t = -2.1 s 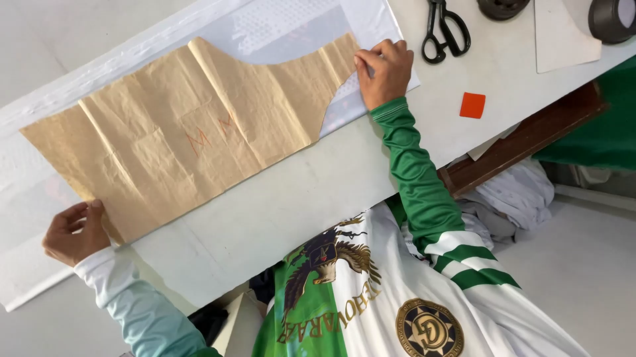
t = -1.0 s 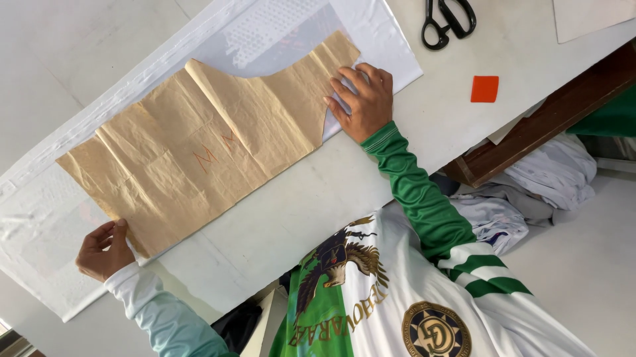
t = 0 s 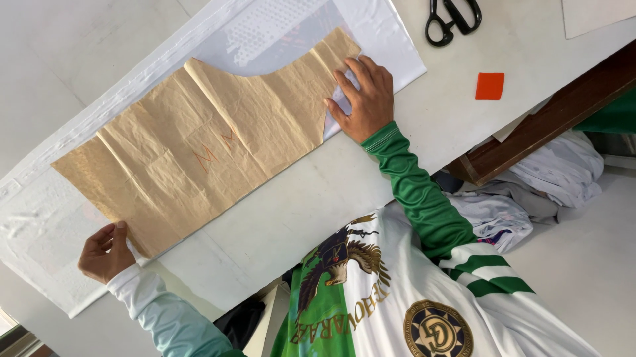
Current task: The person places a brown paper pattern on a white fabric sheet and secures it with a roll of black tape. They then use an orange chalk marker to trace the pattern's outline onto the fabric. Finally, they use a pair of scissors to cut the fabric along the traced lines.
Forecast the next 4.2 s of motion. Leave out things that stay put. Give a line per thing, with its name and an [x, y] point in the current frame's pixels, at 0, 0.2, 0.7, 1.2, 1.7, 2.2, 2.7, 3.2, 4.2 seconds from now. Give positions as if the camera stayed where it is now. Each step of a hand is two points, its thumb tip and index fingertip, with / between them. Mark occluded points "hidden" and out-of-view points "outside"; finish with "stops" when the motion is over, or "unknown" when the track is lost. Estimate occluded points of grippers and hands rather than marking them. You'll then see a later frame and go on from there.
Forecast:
right hand: [325, 98]/[336, 74] [326, 96]/[337, 73] [328, 95]/[338, 73] [318, 106]/[337, 72] [321, 106]/[334, 76] [322, 107]/[337, 73] [315, 110]/[327, 84] [314, 109]/[329, 79] [321, 105]/[332, 76]

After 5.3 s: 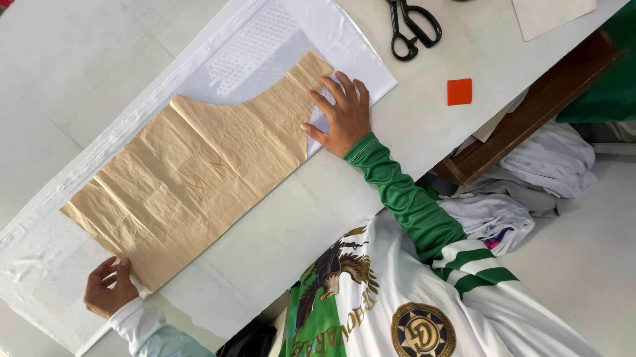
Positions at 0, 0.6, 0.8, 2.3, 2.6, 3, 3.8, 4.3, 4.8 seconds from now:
black tape-like ring: hidden hidden hidden hidden hidden outside outside [259, 129] [263, 133]
left hand: [126, 259]/[113, 259] [126, 259]/[114, 259] [126, 259]/[114, 259] [124, 260]/[105, 261] [148, 155]/[125, 149] outside [299, 15]/outside [277, 144]/[246, 110] [276, 149]/[251, 115]

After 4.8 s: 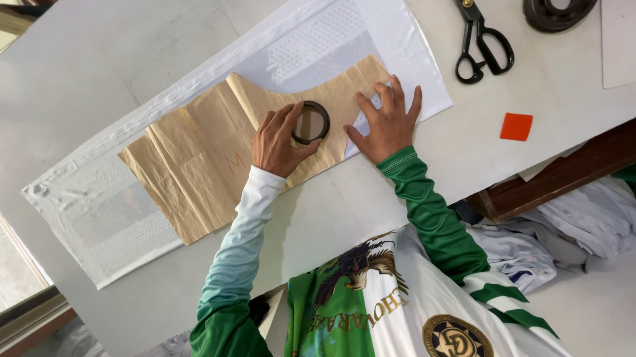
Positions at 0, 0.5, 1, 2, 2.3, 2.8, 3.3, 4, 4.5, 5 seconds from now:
orange square chalk: [516, 126] [516, 126] [516, 126] [505, 134] [477, 112] [403, 78] [399, 78] [495, 75] [386, 156] [353, 164]
left hand: [318, 141]/[302, 103] [321, 141]/[303, 101] [330, 108]/[331, 97] [343, 83]/[369, 74] [341, 82]/[377, 72] [343, 84]/[379, 70] [344, 85]/[381, 71] [342, 87]/[381, 73] [330, 154]/[329, 148] [336, 151]/[336, 147]
right hand: [347, 126]/[358, 96] [350, 124]/[361, 95] [482, 121]/[501, 105] [498, 134]/[511, 130] [476, 105]/[471, 115] [403, 76]/[412, 99] [400, 78]/[406, 99] [494, 72]/[483, 98] [384, 153]/[386, 170] [353, 163]/[362, 180]

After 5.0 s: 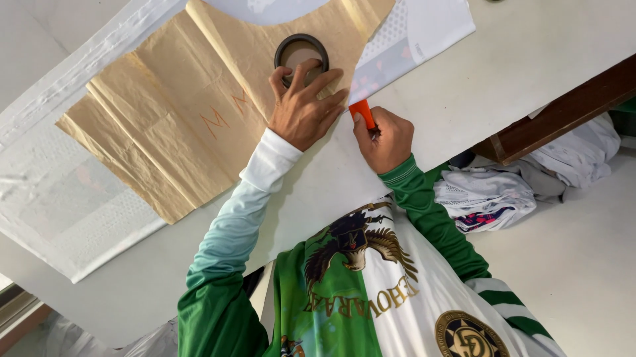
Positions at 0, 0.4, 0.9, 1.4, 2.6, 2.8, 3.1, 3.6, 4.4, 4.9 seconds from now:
black tape-like ring: [301, 60] [301, 60] [301, 60] [301, 60] [301, 60] [301, 60] [301, 60] [313, 69] [311, 64] [273, 78]
orange square chalk: [362, 115] [359, 114] [367, 130] [417, 130] [439, 125] [446, 122] stops
left hand: [341, 100]/[342, 95] [340, 98]/[343, 98] [339, 98]/[343, 101] [367, 173]/[369, 176] [393, 170]/[399, 171] [404, 162]/[409, 164] [410, 153]/[417, 155] [337, 83]/[323, 45] [327, 88]/[309, 39] [291, 98]/[268, 54]
right hand: [362, 114]/[373, 134] [356, 113]/[371, 134] [368, 125]/[374, 136] [414, 130]/[440, 129] [429, 122]/[438, 105] [478, 112]/[486, 101] [569, 85]/[576, 79] [402, 84]/[401, 80] [335, 79]/[337, 70] [337, 78]/[327, 75]

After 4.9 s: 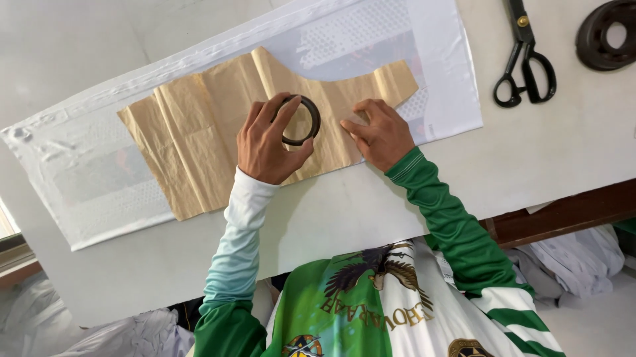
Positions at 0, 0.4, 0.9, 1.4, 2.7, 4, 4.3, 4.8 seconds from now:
black tape-like ring: [296, 120] [290, 127] [296, 126] [368, 143] [368, 143] hidden hidden hidden
white curved card template: outside outside outside outside [629, 123] [466, 192] [390, 120] [383, 92]
left hand: [308, 138]/[299, 100] [300, 144]/[296, 109] [300, 148]/[295, 108] [348, 135]/[349, 109] [223, 164]/[223, 168] [190, 161]/[202, 167] [366, 127]/[370, 82] [347, 109]/[386, 97]
right hand: [354, 131]/[345, 126] [349, 129]/[340, 127] [348, 126]/[339, 123] [488, 156]/[492, 147] [592, 141]/[608, 137] [448, 230]/[454, 219] [389, 159]/[415, 150] [434, 193]/[453, 182]

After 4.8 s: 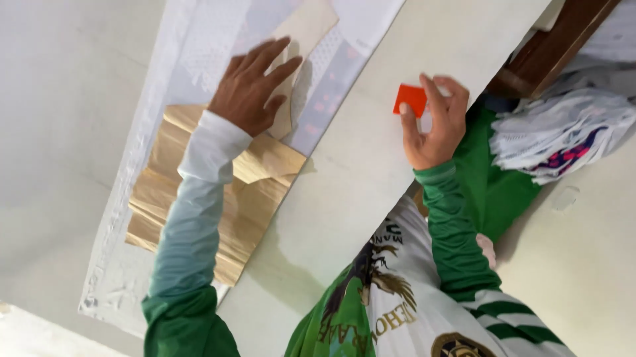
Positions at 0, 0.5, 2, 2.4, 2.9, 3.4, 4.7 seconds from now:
orange square chalk: [409, 100] [404, 100] [409, 115] [347, 148] [347, 143] stops
white curved card template: [296, 50] [292, 69] [298, 79] stops
left hand: [276, 94]/[295, 54] [282, 107]/[297, 69] [297, 114]/[301, 66] [298, 114]/[302, 65] [300, 113]/[301, 64] [299, 114]/[298, 59] [304, 111]/[298, 57]
right hand: [408, 104]/[420, 77] [394, 106]/[406, 82] [395, 112]/[406, 96] [345, 152]/[322, 143] [342, 151]/[322, 135] stops

